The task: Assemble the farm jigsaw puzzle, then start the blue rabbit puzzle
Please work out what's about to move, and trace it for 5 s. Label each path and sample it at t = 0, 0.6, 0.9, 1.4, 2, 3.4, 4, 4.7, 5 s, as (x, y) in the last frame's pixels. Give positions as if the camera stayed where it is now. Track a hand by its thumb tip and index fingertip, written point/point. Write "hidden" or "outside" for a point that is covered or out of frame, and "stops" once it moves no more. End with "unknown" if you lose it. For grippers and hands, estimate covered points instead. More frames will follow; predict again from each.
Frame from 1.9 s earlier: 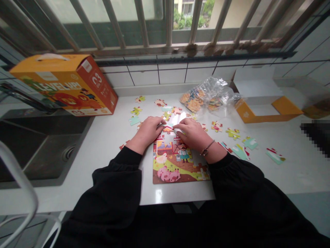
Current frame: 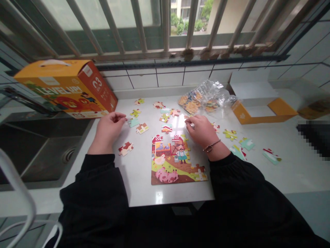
mint puzzle piece with red roof slope and green edge: (238, 152) (238, 152) (238, 152) (238, 152) hidden (170, 131) (156, 129) (156, 130) (159, 130)
left hand: (126, 119)/(126, 117) (130, 124)/(131, 122) (136, 125)/(137, 124) (136, 125)/(137, 123) (136, 124)/(136, 123) (173, 140)/(173, 125) (154, 133)/(156, 128) (155, 134)/(157, 131) (158, 134)/(159, 131)
right hand: (188, 123)/(185, 124) (185, 126)/(184, 128) (182, 128)/(180, 130) (201, 123)/(203, 119) (221, 137)/(221, 130) (172, 129)/(178, 131) (173, 132)/(171, 132) (173, 134)/(169, 133) (175, 133)/(171, 131)

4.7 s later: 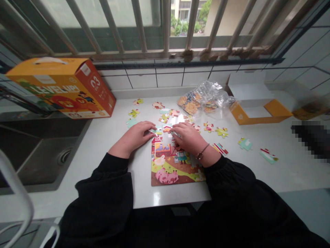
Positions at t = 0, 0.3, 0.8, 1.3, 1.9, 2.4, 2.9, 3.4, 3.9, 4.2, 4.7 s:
mint puzzle piece with red roof slope and green edge: (156, 130) (159, 130) (162, 130) (168, 132) (178, 126) (174, 129) stops
left hand: (155, 135)/(156, 132) (157, 135)/(158, 131) (161, 135)/(162, 132) (166, 136)/(168, 130) (168, 131)/(170, 125) (164, 133)/(166, 130) (165, 133)/(170, 131) (164, 133)/(172, 131) (167, 134)/(173, 133) stops
right hand: (173, 135)/(169, 133) (174, 134)/(171, 132) (173, 134)/(170, 130) (169, 139)/(166, 131) (183, 130)/(177, 129) (181, 132)/(174, 133) (182, 133)/(174, 134) (182, 133)/(176, 132) (185, 133)/(177, 136) (183, 135)/(176, 137) (180, 137)/(177, 138)

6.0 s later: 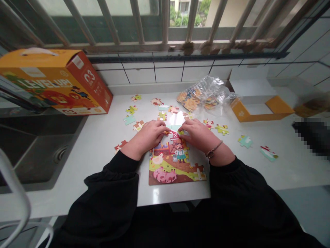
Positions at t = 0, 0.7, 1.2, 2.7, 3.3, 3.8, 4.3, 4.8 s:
mint puzzle piece with red and white roof stripe: (269, 153) (270, 152) hidden (155, 130) stops
left hand: (165, 133)/(171, 133) (157, 127)/(163, 123) (150, 124)/(156, 120) (157, 135)/(156, 127) (161, 135)/(161, 131) (160, 134)/(162, 135) (159, 133)/(161, 134) (158, 132)/(160, 132)
right hand: (180, 136)/(179, 134) (265, 155)/(268, 152) unknown

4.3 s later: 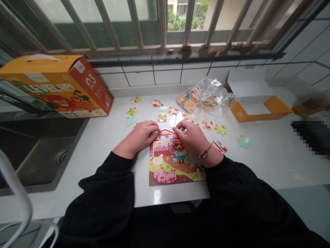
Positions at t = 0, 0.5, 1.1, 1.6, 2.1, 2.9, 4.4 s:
red striped barn loft puzzle piece: (220, 147) (220, 147) (220, 147) (220, 147) (218, 147) (167, 140) (165, 138)
right hand: (174, 129)/(177, 133) (172, 133)/(172, 134) (172, 134)/(172, 135) (173, 135)/(172, 137) (216, 146)/(217, 143) (173, 144)/(169, 142) (174, 138)/(170, 141)

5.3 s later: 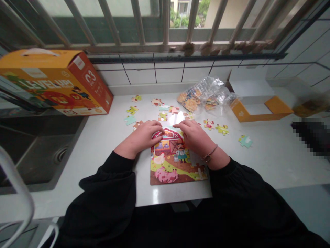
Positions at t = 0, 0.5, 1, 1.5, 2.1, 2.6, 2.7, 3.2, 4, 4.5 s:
brown and green puzzle piece with white fence: (138, 125) (138, 125) (138, 125) (140, 124) (143, 124) (145, 124) (145, 124) (143, 122) (143, 122) hidden
brown and white cow-patterned puzzle piece: (196, 126) (196, 126) (196, 126) (196, 126) (196, 125) (200, 125) (200, 125) (201, 124) (202, 124) hidden
left hand: (163, 137)/(165, 136) (171, 141)/(174, 142) (165, 139)/(164, 140) (143, 129)/(138, 127) (141, 129)/(141, 122) (141, 129)/(146, 124) (140, 128)/(144, 124) (135, 126)/(139, 122) (143, 123)/(145, 121) (164, 120)/(163, 114)
right hand: (182, 132)/(173, 130) (181, 133)/(175, 134) (185, 130)/(180, 132) (198, 122)/(194, 123) (195, 128)/(198, 123) (195, 129)/(203, 124) (196, 128)/(204, 124) (198, 127)/(206, 122) (199, 125)/(206, 122) (194, 121)/(195, 118)

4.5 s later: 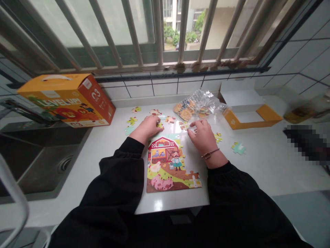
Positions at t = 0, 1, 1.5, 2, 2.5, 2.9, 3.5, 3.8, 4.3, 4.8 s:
green puzzle piece with red detail: (160, 125) (161, 127) (162, 128) (165, 141) (167, 143) (168, 144) (168, 143) (170, 142) stops
mint puzzle piece with white cloud: (162, 118) (162, 116) (167, 126) (173, 138) (177, 138) (175, 137) (175, 137) (172, 134) stops
left hand: (162, 129)/(161, 124) (162, 119)/(162, 116) (171, 119)/(164, 121) (166, 138)/(164, 137) (168, 147)/(167, 141) (172, 149)/(168, 142) (173, 146)/(169, 142) (172, 142)/(166, 138) stops
right hand: (189, 130)/(190, 127) (185, 130)/(184, 130) (180, 131)/(183, 128) (173, 144)/(174, 136) (176, 142)/(177, 136) (173, 141)/(172, 133) (171, 141)/(172, 134) (170, 142)/(174, 142) (169, 141)/(176, 146) (176, 137)/(179, 141)

